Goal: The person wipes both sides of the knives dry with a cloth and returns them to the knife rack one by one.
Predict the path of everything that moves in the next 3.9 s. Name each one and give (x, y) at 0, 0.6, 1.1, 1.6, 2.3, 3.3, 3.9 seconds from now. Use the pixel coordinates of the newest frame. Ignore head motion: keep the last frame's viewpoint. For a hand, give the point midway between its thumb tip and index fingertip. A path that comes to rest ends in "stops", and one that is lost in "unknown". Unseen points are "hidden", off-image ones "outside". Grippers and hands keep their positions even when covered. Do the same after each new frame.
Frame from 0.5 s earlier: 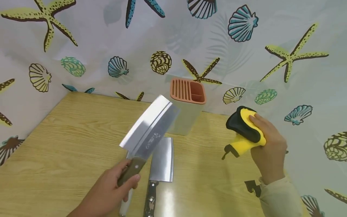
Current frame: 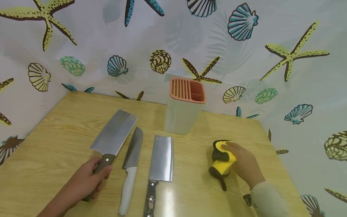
cleaver with olive-brown handle: (111, 142) (102, 148) (101, 149) (105, 153) (104, 155) (106, 158) (106, 158)
yellow and black cloth: (222, 159) (219, 161) (219, 161) (218, 161) (218, 161) (222, 167) (222, 167)
left hand: (117, 166) (108, 168) (109, 167) (106, 173) (108, 174) (133, 121) (160, 158)
right hand: (228, 150) (221, 161) (218, 163) (218, 164) (211, 158) (222, 131) (199, 138)

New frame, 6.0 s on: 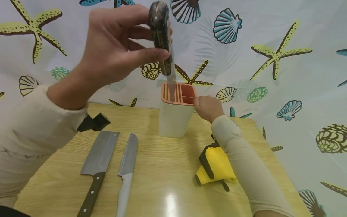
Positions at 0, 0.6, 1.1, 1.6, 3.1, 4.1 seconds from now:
cleaver with black patterned handle: hidden (185, 69) (182, 73) (182, 88) (181, 93) (181, 93)

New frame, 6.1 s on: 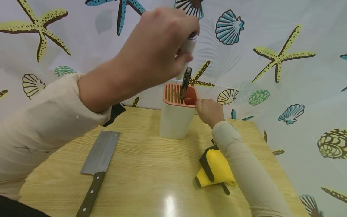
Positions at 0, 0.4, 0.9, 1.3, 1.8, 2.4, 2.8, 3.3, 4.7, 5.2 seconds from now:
cleaver with olive-brown handle: (99, 162) (99, 162) (99, 162) (99, 162) (99, 162) (99, 162) (99, 162) (91, 153) (132, 72) (163, 55)
white-handled knife: hidden (181, 81) (177, 82) (175, 89) stops

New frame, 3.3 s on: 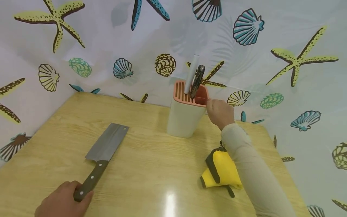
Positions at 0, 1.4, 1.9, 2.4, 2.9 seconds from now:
cleaver with olive-brown handle: (103, 152) (150, 71) (181, 55) (186, 61) (186, 77)
left hand: (93, 188) (149, 34) (189, 12) (198, 17) (198, 47)

